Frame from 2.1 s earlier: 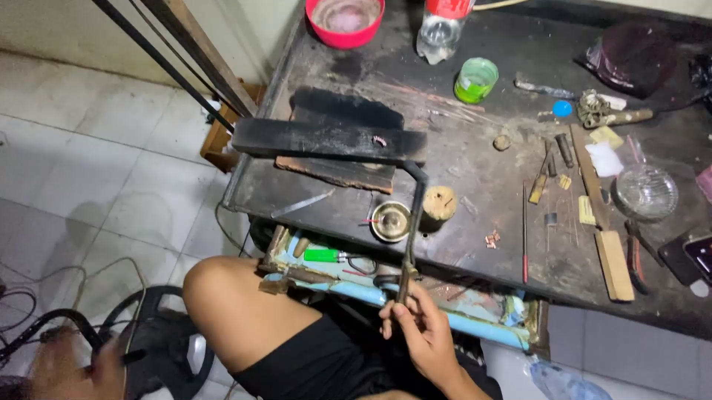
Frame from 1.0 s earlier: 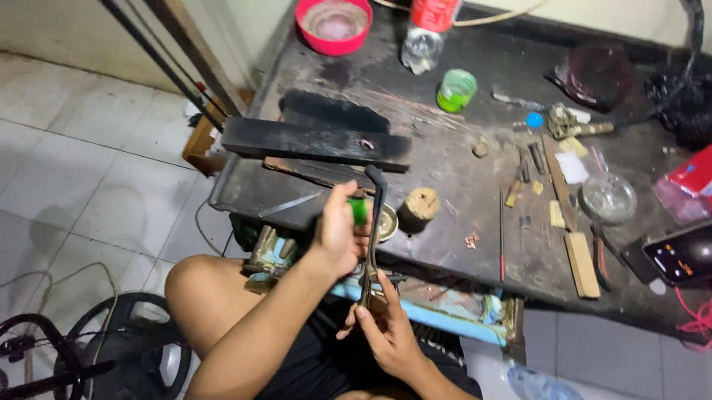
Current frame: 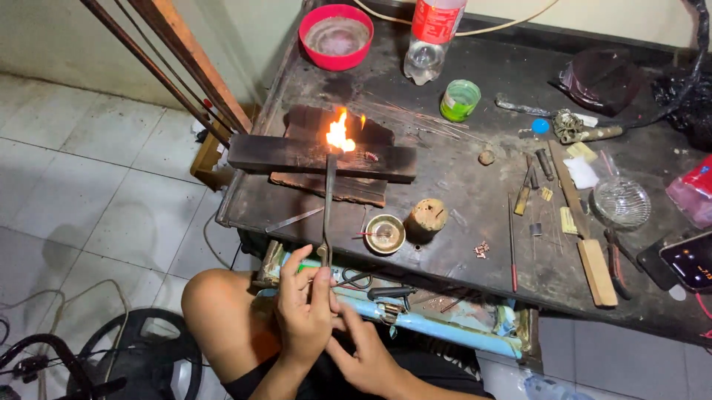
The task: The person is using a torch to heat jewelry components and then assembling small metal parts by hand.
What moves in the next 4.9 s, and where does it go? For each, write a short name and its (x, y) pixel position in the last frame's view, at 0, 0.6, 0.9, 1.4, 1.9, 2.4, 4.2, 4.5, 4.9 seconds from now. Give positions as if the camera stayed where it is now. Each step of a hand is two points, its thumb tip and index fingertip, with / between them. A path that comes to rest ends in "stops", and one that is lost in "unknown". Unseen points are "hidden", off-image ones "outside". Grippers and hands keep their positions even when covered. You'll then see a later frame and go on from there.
metal torch with bent nozzle: (327, 231) (345, 237) (337, 237) (343, 235) (341, 237) (344, 235) (333, 232) stops
left hand: (323, 274)/(311, 250) (343, 285)/(335, 261) (336, 281)/(328, 261) (340, 280)/(334, 258) (339, 285)/(331, 262) (342, 281)/(335, 259) (338, 279)/(324, 258) (335, 285)/(324, 265) (334, 281)/(327, 259)
right hand: (322, 337)/(324, 305) (334, 353)/(328, 344) (334, 352)/(327, 345) (338, 359)/(330, 337) (363, 335)/(356, 321) (364, 319)/(371, 315) unknown

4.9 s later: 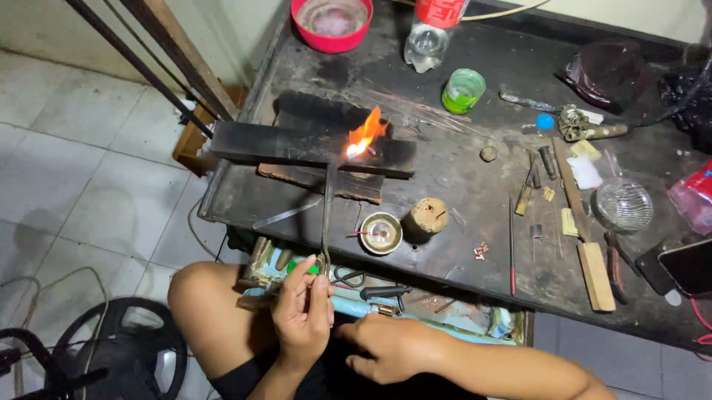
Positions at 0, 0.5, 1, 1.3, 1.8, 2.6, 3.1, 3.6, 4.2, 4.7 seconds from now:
right hand: (345, 362)/(337, 346) (325, 364)/(319, 343) (322, 366)/(324, 351) (322, 368)/(318, 345) (323, 374)/(314, 336) (326, 380)/(315, 336) (328, 378)/(319, 339) (329, 381)/(314, 332) stops

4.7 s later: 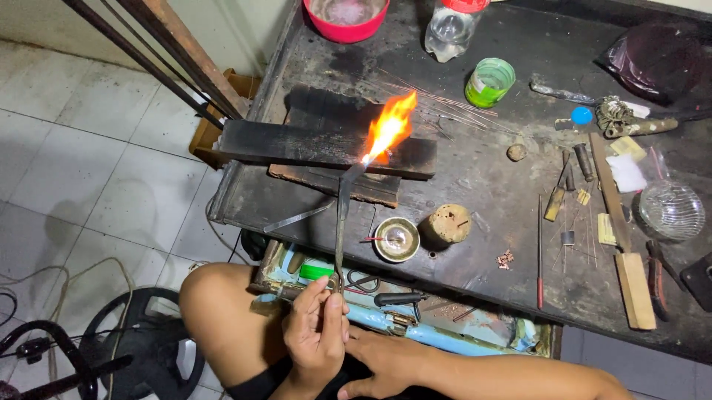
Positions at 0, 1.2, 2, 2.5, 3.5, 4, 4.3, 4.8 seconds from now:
left hand: (336, 302)/(327, 278) (333, 299)/(324, 275) (345, 303)/(336, 282) (339, 299)/(330, 278) (339, 296)/(331, 273) (341, 290)/(334, 269) (341, 291)/(334, 270) (341, 287)/(335, 264)

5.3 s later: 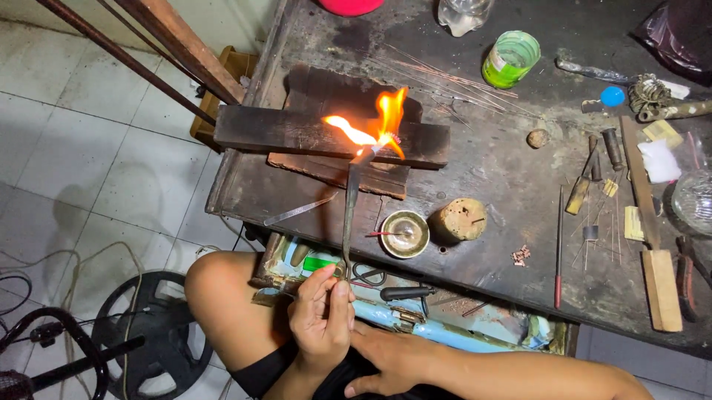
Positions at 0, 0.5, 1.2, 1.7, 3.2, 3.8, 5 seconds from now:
metal torch with bent nozzle: (347, 231) (345, 233) (347, 232) (347, 231) (349, 223) (270, 204) hidden
left hand: (342, 289)/(335, 267) (341, 291)/(333, 268) (342, 288)/(335, 265) (342, 287)/(335, 264) (341, 276)/(336, 253) (268, 260)/(264, 239) (222, 139)/(222, 146)
right hand: (348, 394)/(330, 326) (348, 393)/(331, 329) (348, 394)/(330, 330) (347, 395)/(331, 325) (361, 389)/(357, 383) (608, 292)/(600, 328) (601, 289)/(587, 312)

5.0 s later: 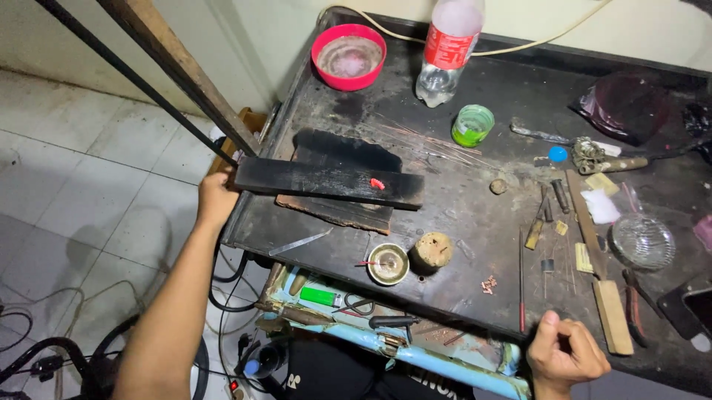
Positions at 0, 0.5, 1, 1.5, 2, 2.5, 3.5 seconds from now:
metal tweezers: (300, 241) (300, 241) (300, 241) (300, 241) (305, 243) (349, 182) (361, 173)
light blue tool drawer: (394, 328) (394, 328) (394, 328) (392, 338) (385, 363) (366, 332) (366, 332)
left hand: (239, 183)/(238, 189) (130, 350)/(118, 347) unknown
right hand: (558, 311)/(550, 335) (559, 311)/(548, 331) (550, 322)/(542, 339) (408, 374)/(417, 350) outside/(411, 379) (495, 341)/(495, 349) (492, 336)/(493, 348)

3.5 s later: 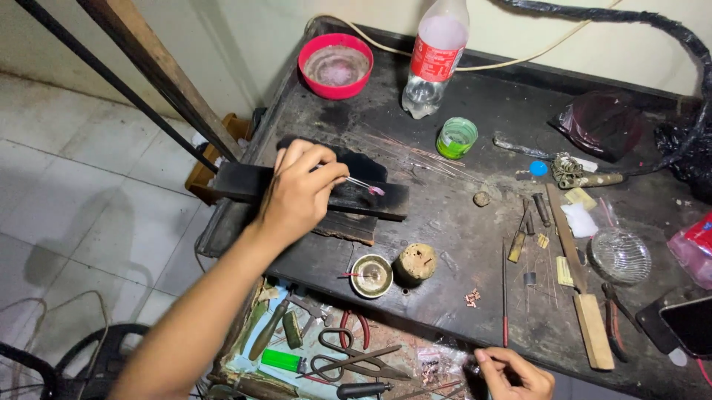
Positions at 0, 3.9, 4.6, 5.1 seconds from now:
metal tweezers: (349, 179) outside (309, 84) (306, 121)
small copper-colored jewelry piece: (376, 191) outside hidden hidden
left hand: (331, 175)/(343, 177) outside (299, 86)/(299, 95) (287, 126)/(288, 135)

